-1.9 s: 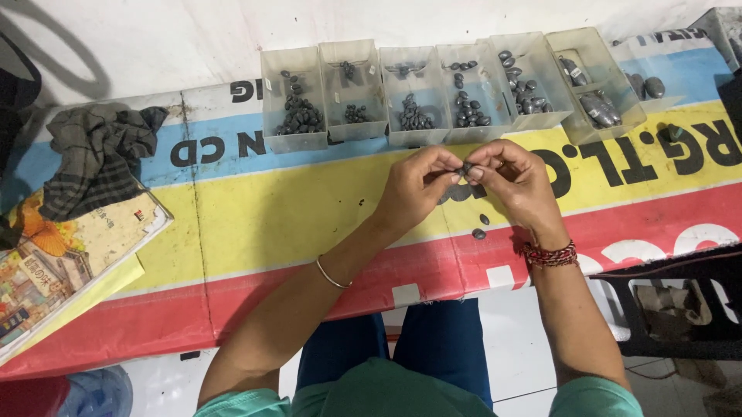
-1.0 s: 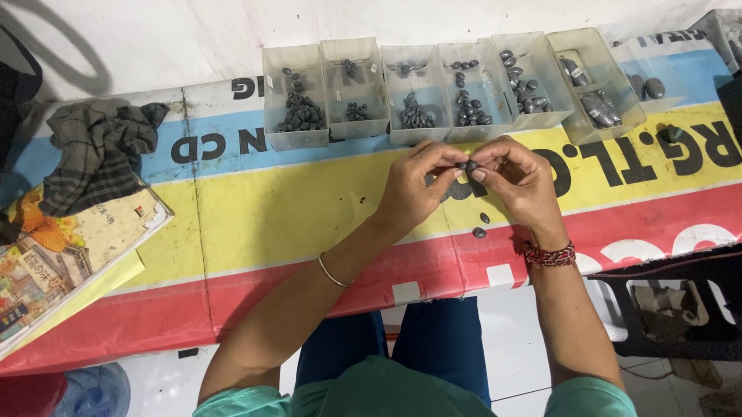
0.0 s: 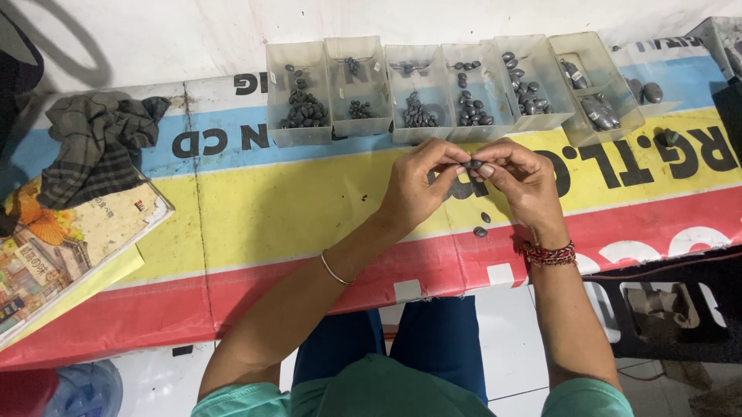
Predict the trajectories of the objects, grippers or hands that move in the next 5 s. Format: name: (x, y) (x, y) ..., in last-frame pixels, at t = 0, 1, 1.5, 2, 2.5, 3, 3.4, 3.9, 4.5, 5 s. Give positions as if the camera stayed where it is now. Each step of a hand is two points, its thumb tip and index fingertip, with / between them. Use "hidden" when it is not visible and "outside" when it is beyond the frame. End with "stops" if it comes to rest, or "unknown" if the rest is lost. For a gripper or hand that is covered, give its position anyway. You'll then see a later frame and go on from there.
small oval lead sinker: (477, 164) (461, 164) (502, 119) hidden hidden hidden hidden hidden hidden hidden
small oval lead sinker: (466, 166) (450, 168) (451, 171) (452, 173) (454, 175) (466, 175) stops
small oval lead sinker: (480, 232) (480, 232) (480, 232) (479, 214) (477, 195) (475, 174) stops
left hand: (461, 163)/(465, 153) (446, 165)/(453, 144) (473, 203)/(476, 192) (474, 217)/(479, 216) (449, 175)/(457, 167) (465, 178)/(472, 159) (463, 174)/(472, 157) (462, 171)/(469, 158) (465, 174)/(471, 160) (460, 170)/(467, 158)
right hand: (477, 168)/(474, 156) (458, 169)/(462, 156) (501, 123)/(505, 109) (486, 208)/(480, 199) (477, 197)/(473, 187) (474, 181)/(477, 167) (472, 179)/(478, 166) stops

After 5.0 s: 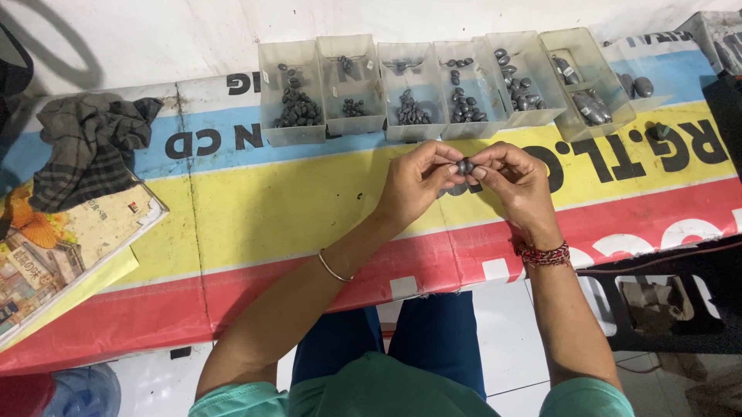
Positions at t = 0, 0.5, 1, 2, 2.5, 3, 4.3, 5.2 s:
translucent plastic bin: (523, 78) (523, 78) (523, 78) (523, 78) (527, 74) (531, 109) (511, 232) (481, 192)
small oval lead sinker: (467, 167) (467, 167) (464, 174) (482, 113) hidden hidden hidden hidden
pile of oval lead sinkers: (521, 90) (521, 90) (521, 90) (521, 90) (529, 81) (527, 126) (506, 251) (456, 203)
left hand: (454, 167)/(460, 155) (455, 167)/(460, 155) (456, 176)/(454, 168) (454, 190)/(464, 182) (456, 199)/(460, 194) (458, 202)/(464, 197) (477, 295)/(459, 216) (480, 260)/(457, 192)
right hand: (470, 172)/(472, 159) (467, 174)/(470, 159) (456, 185)/(453, 164) (486, 116)/(486, 106) (532, 107)/(534, 95) (523, 157)/(534, 148) (515, 280)/(536, 265) (488, 242)/(507, 201)

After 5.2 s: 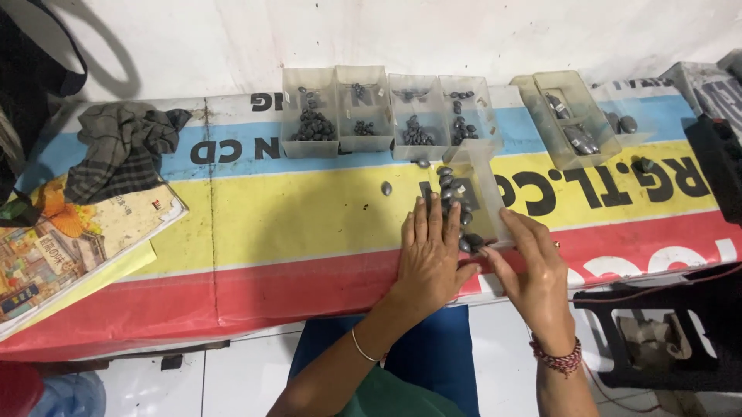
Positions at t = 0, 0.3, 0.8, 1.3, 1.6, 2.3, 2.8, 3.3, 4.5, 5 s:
translucent plastic bin: (479, 199) (476, 193) (554, 169) (528, 126) (521, 110) stops
large oval lead sinker: (386, 189) (386, 189) (386, 189) (386, 189) (386, 189) (391, 177) (438, 167) (423, 140) (439, 144) (452, 162)
large oval lead sinker: hidden hidden hidden hidden hidden hidden (469, 190) (444, 179) (450, 183) (502, 142)
left hand: (476, 269)/(457, 205) (481, 255)/(459, 202) (487, 251)/(480, 216) (479, 277)/(474, 221) (390, 199)/(389, 176) (394, 200)/(396, 189) (433, 197)/(435, 184) (430, 182)/(432, 164) (435, 189)/(436, 171) (440, 202)/(442, 187)
right hand: (484, 249)/(502, 211) (484, 252)/(490, 228) (565, 206)/(589, 195) (548, 154)/(562, 151) (501, 215)/(505, 195) (426, 267)/(431, 260) (471, 186)/(471, 184) (448, 191)/(446, 169) (449, 194)/(452, 174) (498, 145)/(501, 137)

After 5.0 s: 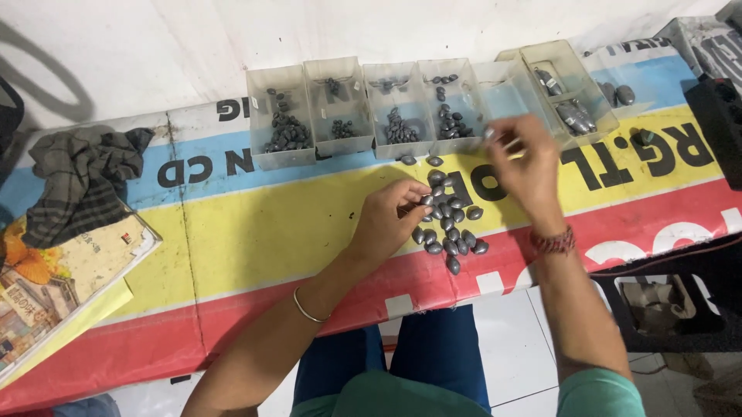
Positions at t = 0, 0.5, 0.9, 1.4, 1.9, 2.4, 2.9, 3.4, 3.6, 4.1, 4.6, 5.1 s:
large oval lead sinker: (427, 200) (424, 200) (404, 180) (398, 177) (404, 177) (408, 178) (487, 286) hidden hidden hidden hidden hidden
large oval lead sinker: (490, 134) (488, 103) (486, 82) stops
large oval lead sinker: hidden hidden hidden hidden (417, 177) (419, 176) (457, 132) (506, 118) (503, 112) (496, 100) stops
large oval lead sinker: hidden hidden hidden hidden hidden hidden hidden hidden hidden (464, 195) (514, 171) (471, 201)
left hand: (428, 206)/(429, 190) (426, 204)/(427, 189) (402, 183)/(405, 170) (397, 181)/(396, 166) (407, 181)/(404, 165) (409, 182)/(409, 167) (483, 284)/(491, 280) (500, 263)/(503, 271) (493, 250)/(491, 258) (463, 202)/(462, 178) (515, 304)/(510, 285) (471, 253)/(471, 247)
right hand: (486, 138)/(488, 129) (506, 124)/(503, 124) (447, 171)/(439, 163) (410, 171)/(410, 164) (417, 187)/(413, 169) (416, 188)/(416, 169) (463, 136)/(457, 129) (507, 121)/(508, 110) (504, 118)/(501, 111) (470, 204)/(465, 182) (514, 175)/(521, 171) (472, 203)/(476, 195)

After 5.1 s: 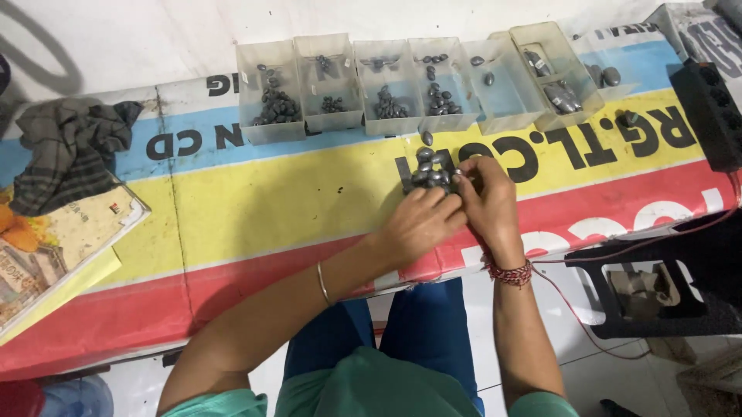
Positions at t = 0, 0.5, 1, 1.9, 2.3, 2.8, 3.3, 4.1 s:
pile of oval lead sinkers: (431, 174) (428, 149) (422, 142) (414, 157) stops
large oval lead sinker: (458, 175) (445, 144) (454, 122) (509, 95) hidden hidden hidden hidden
large oval lead sinker: hidden hidden hidden hidden (393, 140) (405, 150) (416, 162) (416, 162)
large oval lead sinker: hidden hidden hidden hidden hidden (438, 170) (426, 159) (512, 95)
left hand: (457, 226)/(457, 220) (428, 178)/(427, 183) (427, 173)/(429, 177) (413, 157)/(406, 141) (397, 145)/(396, 131) (407, 158)/(407, 140) (416, 165)/(419, 148) (416, 168)/(421, 152)
right hand: (459, 176)/(463, 169) (450, 148)/(443, 136) (464, 126)/(459, 111) (507, 97)/(514, 88) (506, 101)/(505, 101) (444, 180)/(441, 163) (429, 170)/(426, 150) (509, 96)/(513, 88)

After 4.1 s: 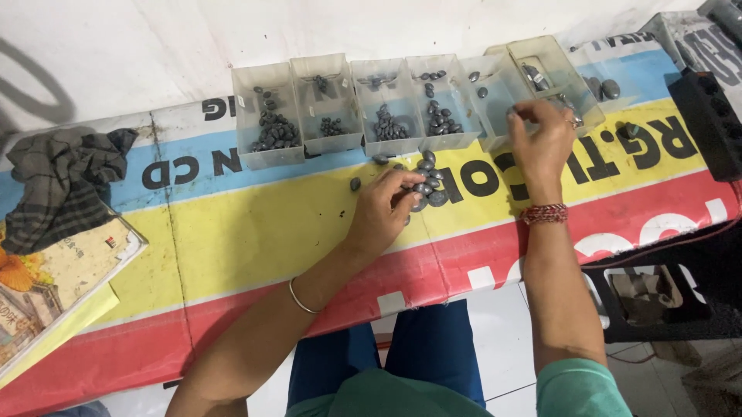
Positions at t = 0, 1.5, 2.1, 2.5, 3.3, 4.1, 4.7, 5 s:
large oval lead sinker: (419, 188) (414, 187) (405, 175) (400, 171) (413, 182) (415, 182) (398, 168) (393, 166)
large oval lead sinker: hidden (421, 183) (511, 120) (492, 113) (492, 113) hidden hidden hidden
large oval lead sinker: hidden hidden hidden hidden (425, 173) (424, 182) (508, 126) (495, 121)
left hand: (419, 193)/(424, 178) (417, 193)/(415, 175) (406, 180)/(405, 166) (400, 175)/(397, 159) (414, 186)/(415, 169) (415, 188)/(414, 171) (401, 174)/(394, 159) (392, 169)/(389, 156)
right hand: (510, 114)/(514, 107) (428, 194)/(424, 173) (505, 125)/(510, 112) (476, 139)/(471, 132) (431, 184)/(430, 160) (426, 191)/(425, 172) (508, 126)/(507, 119) (438, 164)/(421, 160)

